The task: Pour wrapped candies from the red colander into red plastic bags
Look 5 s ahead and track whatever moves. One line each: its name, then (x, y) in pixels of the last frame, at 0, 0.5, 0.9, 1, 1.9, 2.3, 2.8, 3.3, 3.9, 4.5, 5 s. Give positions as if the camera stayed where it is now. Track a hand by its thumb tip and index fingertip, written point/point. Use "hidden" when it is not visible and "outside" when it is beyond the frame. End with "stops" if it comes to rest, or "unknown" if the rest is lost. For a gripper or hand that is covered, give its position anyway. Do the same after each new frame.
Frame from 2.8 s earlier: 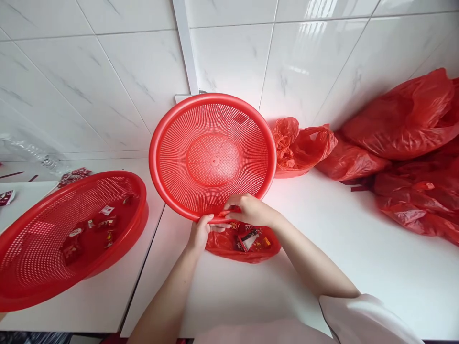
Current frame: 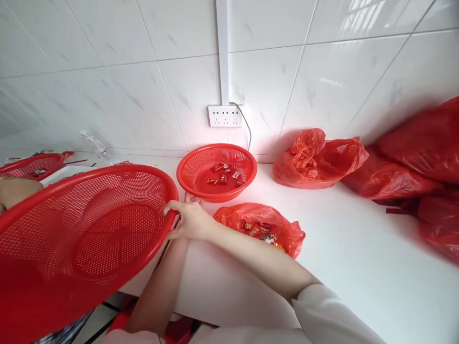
red plastic colander: (90, 239) (119, 206) (124, 200) stops
red plastic bag: (260, 230) (260, 230) (260, 230) (260, 230) (308, 220) (299, 236) (276, 224) (268, 219) (273, 219) (281, 230) (287, 230)
right hand: (164, 239)/(165, 217) (152, 220)/(163, 206) (188, 260)/(179, 242) (217, 259)/(207, 247) (363, 155)/(374, 135) (281, 178)/(274, 175) (285, 186)/(281, 183) (277, 184)/(266, 176) (305, 195)/(307, 187) (313, 209)/(308, 197) (289, 231)/(277, 227)

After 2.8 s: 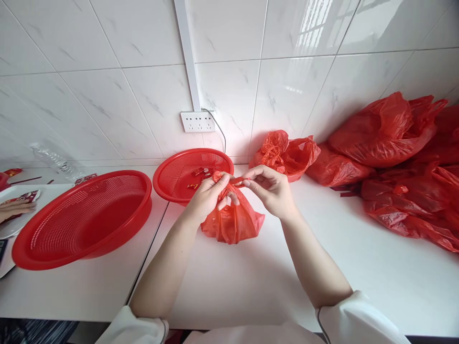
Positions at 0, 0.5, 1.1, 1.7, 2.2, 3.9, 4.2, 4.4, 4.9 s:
red plastic bag: (232, 216) (227, 213) (236, 215) (248, 224) (255, 224) (348, 205) stops
red plastic bag: hidden hidden hidden hidden hidden hidden (275, 173) (242, 226) (237, 247)
left hand: (230, 175)/(236, 187) (221, 191)/(230, 195) (204, 204)/(202, 214) (212, 212)/(213, 220) (208, 215)/(206, 219) (207, 219)/(206, 221) (218, 213)/(224, 215) (224, 223)/(217, 190) (219, 249)/(194, 263)
right hand: (247, 184)/(245, 182) (242, 183)/(234, 177) (271, 191)/(271, 183) (280, 202)/(275, 193) (264, 226)/(254, 223) unknown

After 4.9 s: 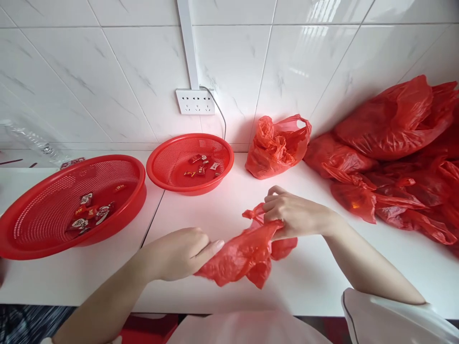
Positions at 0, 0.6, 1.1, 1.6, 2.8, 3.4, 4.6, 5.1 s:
red plastic colander: (190, 163) (190, 163) (190, 163) (190, 163) (190, 163) (199, 149) (194, 143) (226, 149)
red plastic bag: (244, 250) (234, 217) (237, 227) (225, 232) (218, 221) stops
red and gold wrapped candy: hidden hidden hidden hidden (201, 184) (201, 184) (201, 184) (213, 192)
left hand: (217, 242)/(191, 257) (231, 230)/(240, 233) (219, 242)/(221, 225) (212, 243)/(222, 227) (196, 188)/(205, 187) (207, 203)/(210, 200) (204, 201)/(209, 192) (215, 211)/(221, 201)
right hand: (266, 238)/(277, 233) (264, 215)/(253, 218) (252, 216)/(249, 221) unknown

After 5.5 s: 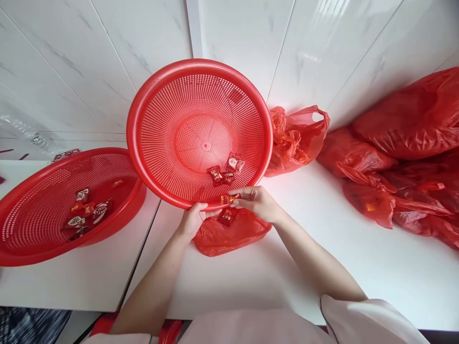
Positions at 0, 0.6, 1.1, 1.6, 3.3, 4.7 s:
red plastic colander: (200, 135) (204, 132) (213, 138) (205, 135) (235, 142) (217, 138)
red and gold wrapped candy: (228, 199) (226, 234) stops
dark red wrapped candy: (228, 177) (228, 177) (233, 201) hidden hidden hidden
dark red candy with gold label: (215, 175) (215, 175) (215, 175) (215, 175) (230, 202) (212, 224)
right hand: (233, 202)/(227, 193) (237, 195)/(229, 191) (235, 204)/(227, 193) (238, 212)/(232, 212) (230, 220)/(222, 197) (233, 204)/(225, 204)

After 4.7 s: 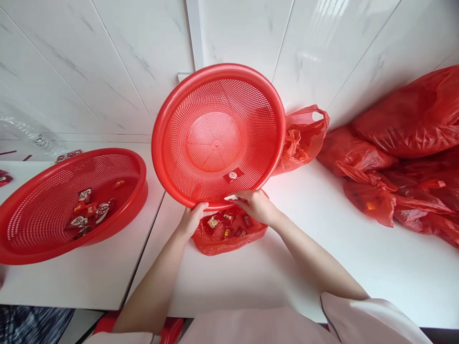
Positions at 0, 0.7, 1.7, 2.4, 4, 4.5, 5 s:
red plastic colander: (72, 204) (72, 204) (72, 204) (64, 209) (214, 163) (211, 158) (211, 158)
red plastic colander: (219, 138) (239, 139) (204, 133) (248, 92) (43, 239) (26, 245) (26, 245)
red plastic bag: (229, 233) (229, 233) (229, 233) (229, 233) (229, 233) (225, 232) (235, 217)
red square candy with white emblem: (233, 175) (252, 184) (235, 226) (235, 226) (235, 226) (235, 226) hidden
left hand: (210, 201)/(213, 195) (212, 206)/(217, 199) (202, 199)/(201, 186) (157, 195)/(124, 194) outside (197, 216)/(184, 223) unknown
right hand: (235, 203)/(227, 203) (236, 199)/(236, 184) (243, 199)/(236, 194) (278, 171)/(291, 162) (127, 238)/(133, 210) (238, 218)/(239, 217) (282, 175)/(275, 170)

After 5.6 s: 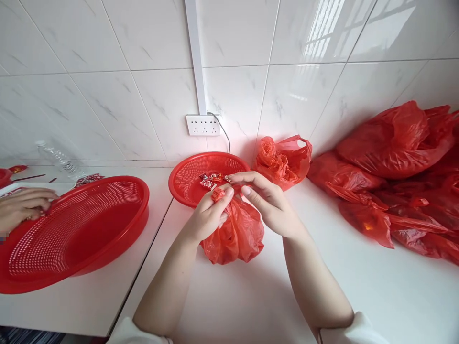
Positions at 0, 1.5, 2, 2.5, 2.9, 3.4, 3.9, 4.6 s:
red plastic bag: (233, 232) (243, 202) (261, 227) (276, 232) (416, 197) (397, 198) stops
red plastic bag: hidden hidden hidden hidden hidden (280, 163) (270, 133) (237, 186)
left hand: (235, 189)/(235, 202) (195, 176)/(201, 177) (220, 198)/(224, 200) (214, 206)/(218, 195) (216, 206)/(222, 198) (219, 216)/(229, 208) (222, 198)/(227, 183) (195, 176)/(208, 170)
right hand: (241, 193)/(230, 183) (287, 175)/(290, 172) (300, 180)/(298, 189) (285, 233)/(267, 222) (416, 189)/(423, 182) (276, 162)/(277, 160) (293, 144)/(282, 145) (299, 171)/(290, 172)

